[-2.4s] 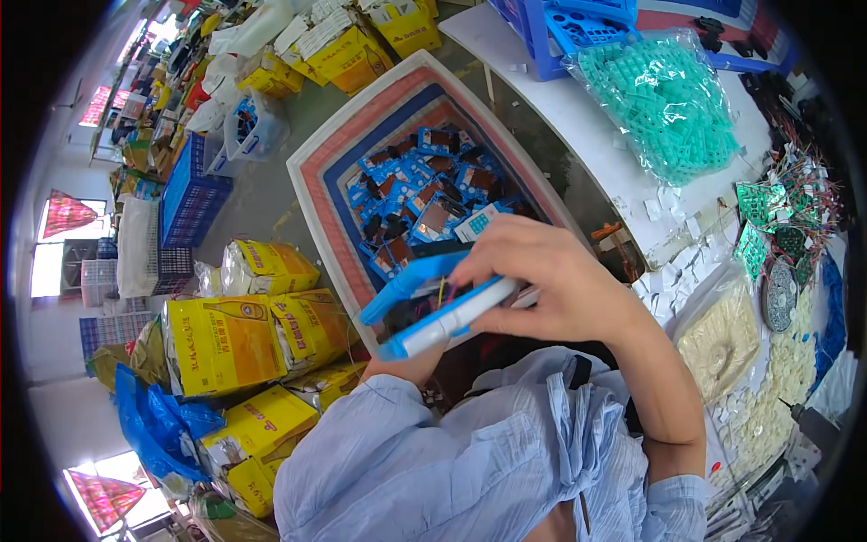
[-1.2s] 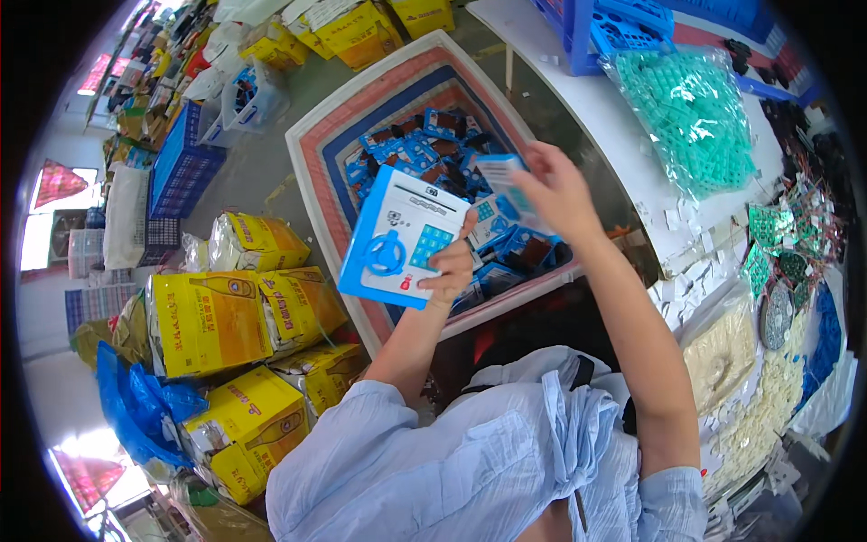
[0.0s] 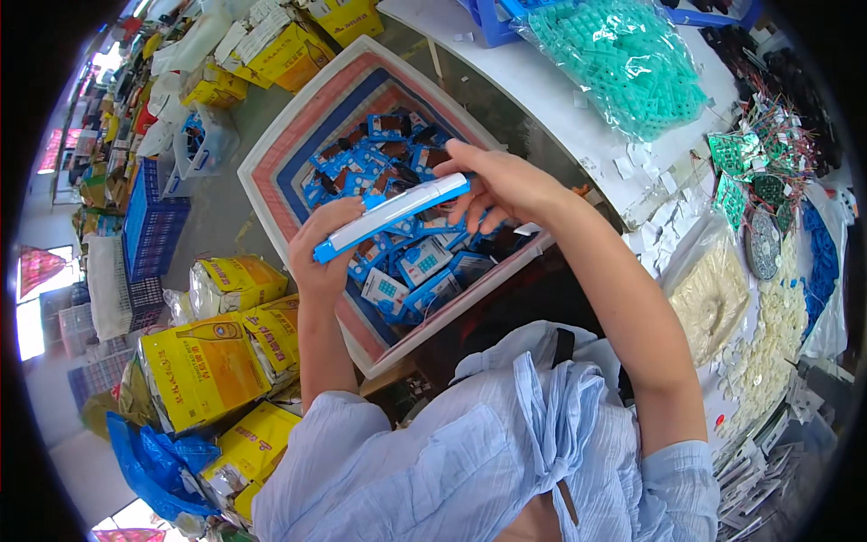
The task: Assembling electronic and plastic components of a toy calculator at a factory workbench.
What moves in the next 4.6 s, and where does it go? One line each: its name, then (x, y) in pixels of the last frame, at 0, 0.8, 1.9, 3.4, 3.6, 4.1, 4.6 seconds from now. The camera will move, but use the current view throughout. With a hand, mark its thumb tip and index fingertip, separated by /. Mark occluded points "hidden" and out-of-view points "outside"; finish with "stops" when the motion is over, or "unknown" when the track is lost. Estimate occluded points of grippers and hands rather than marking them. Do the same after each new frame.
blue and white keypad panel: (393, 217) (397, 220) (359, 189) hidden hidden hidden hidden
pair of blue and white keypad panels: hidden hidden hidden (369, 163) (357, 169) (390, 216) (443, 264)
left hand: (359, 229)/(358, 211) (375, 244)/(364, 230) (350, 178)/(327, 196) (337, 171)/(332, 182) (332, 174)/(340, 174) (396, 169)/(453, 162) (444, 176)/(480, 170)
right hand: (449, 148)/(443, 189) (451, 188)/(448, 175) (491, 84)/(470, 49) (495, 110)/(483, 51) (485, 107)/(472, 49) (424, 124)/(420, 97) (481, 160)/(442, 166)

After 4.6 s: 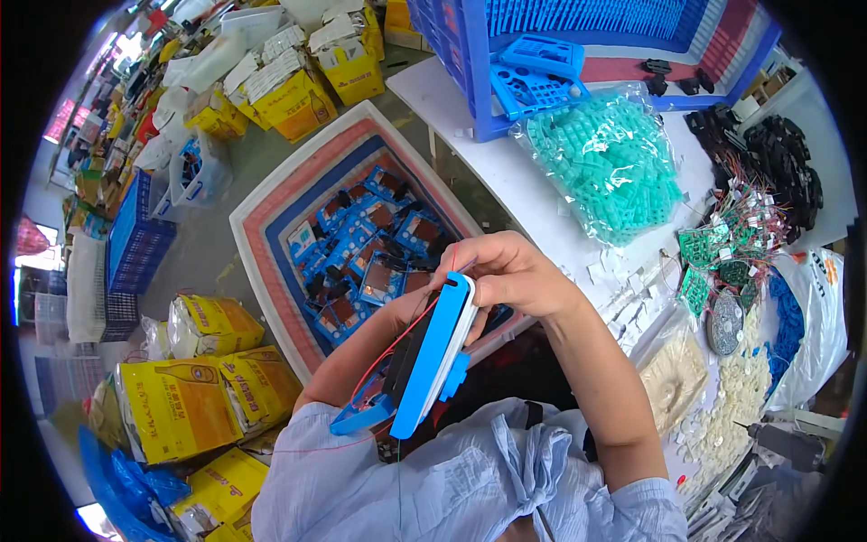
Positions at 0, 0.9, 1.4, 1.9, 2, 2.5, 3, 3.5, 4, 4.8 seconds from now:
pair of blue and white keypad panels: (425, 358) (364, 255) (373, 234) (390, 246) (401, 269) (389, 284) hidden hidden hidden hidden
pair of blue and white keypad panels: hidden hidden hidden hidden hidden (333, 207) (333, 207) (343, 202) (313, 170) (335, 278)
left hand: (431, 274)/(464, 269) (373, 234)/(395, 223) (383, 250)/(394, 243) (379, 268)/(391, 264) (374, 281)/(381, 281) (366, 253)/(347, 251) (366, 217)/(337, 217) (366, 219)/(349, 212) (327, 204)/(307, 195) (326, 235)/(325, 253)
right hand: (472, 294)/(435, 284) (419, 316)/(415, 299) (410, 301)/(431, 291) (427, 302)/(443, 290) (431, 286)/(447, 271) (483, 199)/(466, 161) (504, 217)/(486, 176) (503, 219)/(484, 176) (489, 208)/(471, 169) (444, 332)/(431, 320)

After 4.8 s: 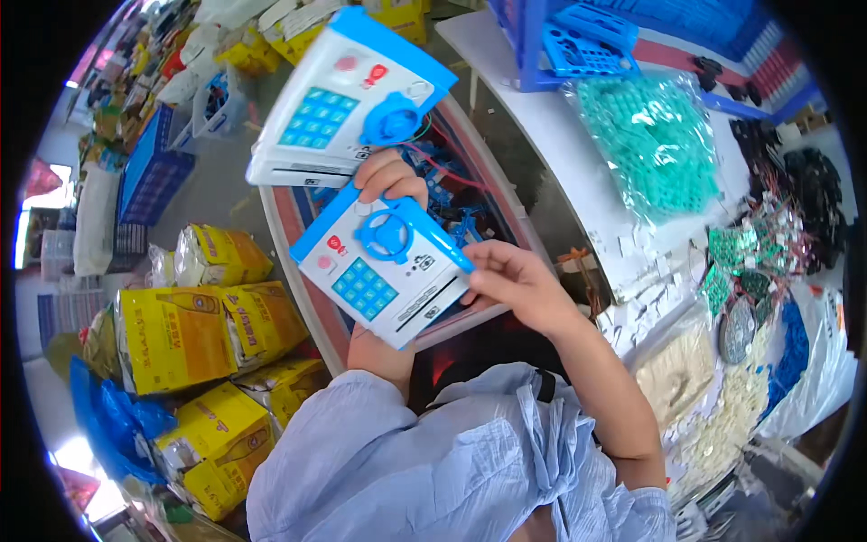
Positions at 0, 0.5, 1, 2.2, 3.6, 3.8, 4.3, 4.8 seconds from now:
pair of blue and white keypad panels: (368, 190) (416, 178) (409, 188) (476, 287) (417, 274) (418, 273) hidden hidden
left hand: (359, 156)/(354, 174) (376, 140)/(395, 137) (365, 151)/(378, 126) (451, 215)/(478, 207) (417, 265)/(419, 248) (400, 273)/(406, 255) (345, 195)/(341, 191) (461, 150)/(446, 151)
right hand: (469, 275)/(455, 261) (500, 246)/(472, 255) (481, 270)/(474, 263) (555, 227)/(561, 177) (482, 269)/(482, 238) (471, 267)/(473, 242) (459, 307)/(455, 277) (529, 138)/(516, 105)

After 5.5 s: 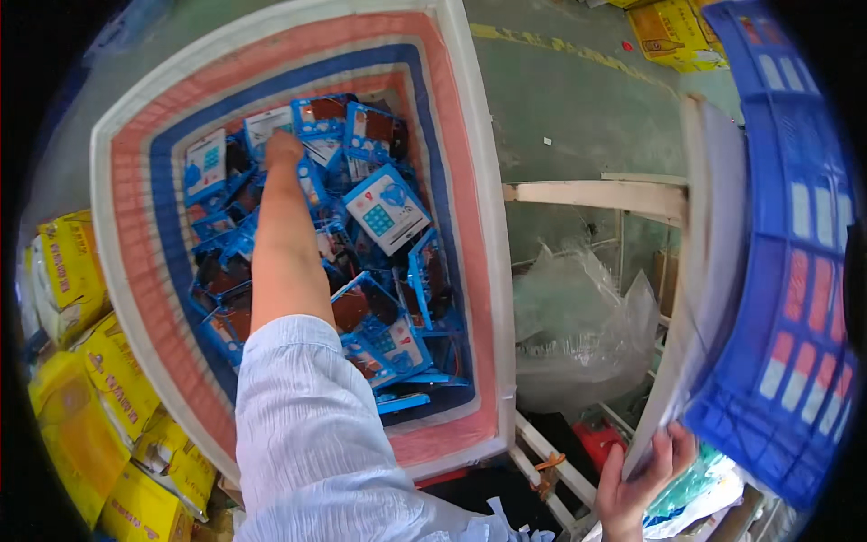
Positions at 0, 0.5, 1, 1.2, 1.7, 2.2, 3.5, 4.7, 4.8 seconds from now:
pair of blue and white keypad panels: (270, 129) (270, 129) (270, 129) (271, 124) (275, 120) (300, 139) (314, 139) (276, 210) (275, 288)
left hand: (295, 141)/(282, 138) (311, 147)/(256, 136) (297, 138)/(252, 143) (302, 146)/(259, 138) (291, 135)/(239, 130) (305, 130)/(278, 113) (294, 138)/(295, 138) (260, 190)/(289, 169) (255, 224)/(291, 193)
right hand: (622, 454)/(660, 433) (621, 466)/(668, 455) (623, 467)/(670, 450) (624, 464)/(672, 452) (625, 468)/(664, 457) (621, 456)/(662, 448) (621, 451)/(662, 436) (630, 432)/(659, 408) (629, 424)/(656, 401)

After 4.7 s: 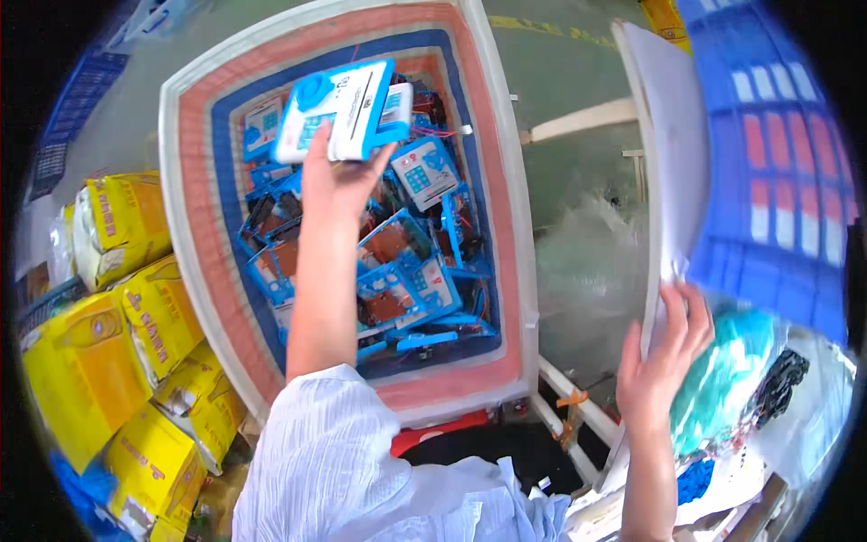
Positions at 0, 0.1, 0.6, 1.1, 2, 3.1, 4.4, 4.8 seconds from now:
pair of blue and white keypad panels: (341, 112) (349, 126) (397, 387) outside outside hidden hidden hidden
blue plastic frame plate: hidden hidden (775, 195) (775, 195) (775, 195) (775, 195) (758, 168) (747, 155)
left hand: (319, 124)/(341, 113) (317, 139)/(345, 122) (282, 452)/(358, 405) outside/(437, 531) outside (321, 172)/(298, 167) (727, 148)/(731, 99) (728, 118)/(723, 78)
right hand: (644, 329)/(663, 285) (641, 319)/(657, 274) (651, 445)/(710, 410) outside outside outside/(576, 540) outside/(617, 540) outside

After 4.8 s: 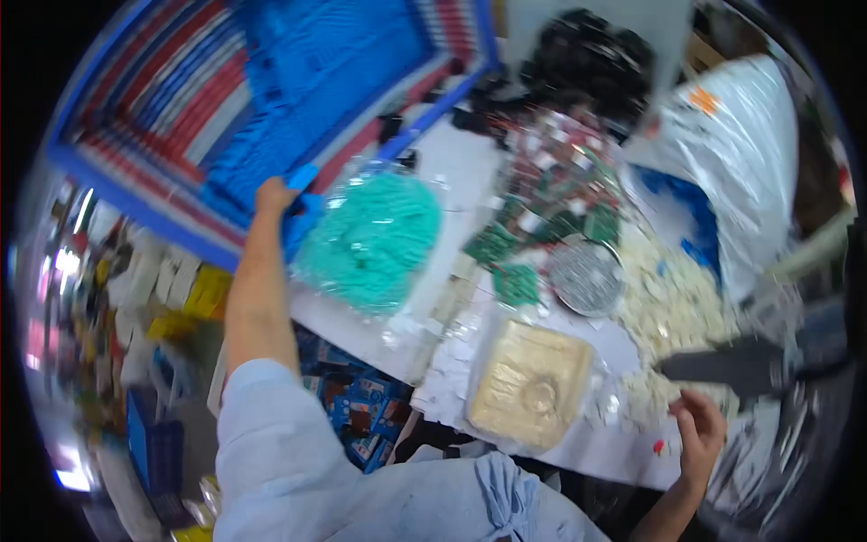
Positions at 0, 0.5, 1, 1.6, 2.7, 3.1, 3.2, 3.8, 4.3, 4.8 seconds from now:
blue plastic frame plate: (297, 182) (270, 192) (278, 204) (278, 204) (278, 204) (278, 204) (278, 204) (278, 204) (276, 200) hidden
left hand: (280, 195)/(265, 191) (264, 198)/(255, 191) (298, 254)/(294, 225) (361, 362)/(364, 335) (490, 417)/(504, 403) (502, 415)/(512, 405) (506, 413)/(514, 404) (515, 445)/(531, 415) (286, 221)/(268, 204) (199, 177)/(188, 170)
right hand: (676, 408)/(678, 393) (724, 389)/(727, 376) (665, 228)/(663, 226) (674, 223)/(671, 213) (563, 399)/(562, 386) (543, 423)/(542, 412) (541, 423)/(541, 412) (546, 395)/(546, 386) (674, 441)/(675, 435) (686, 439)/(689, 433)

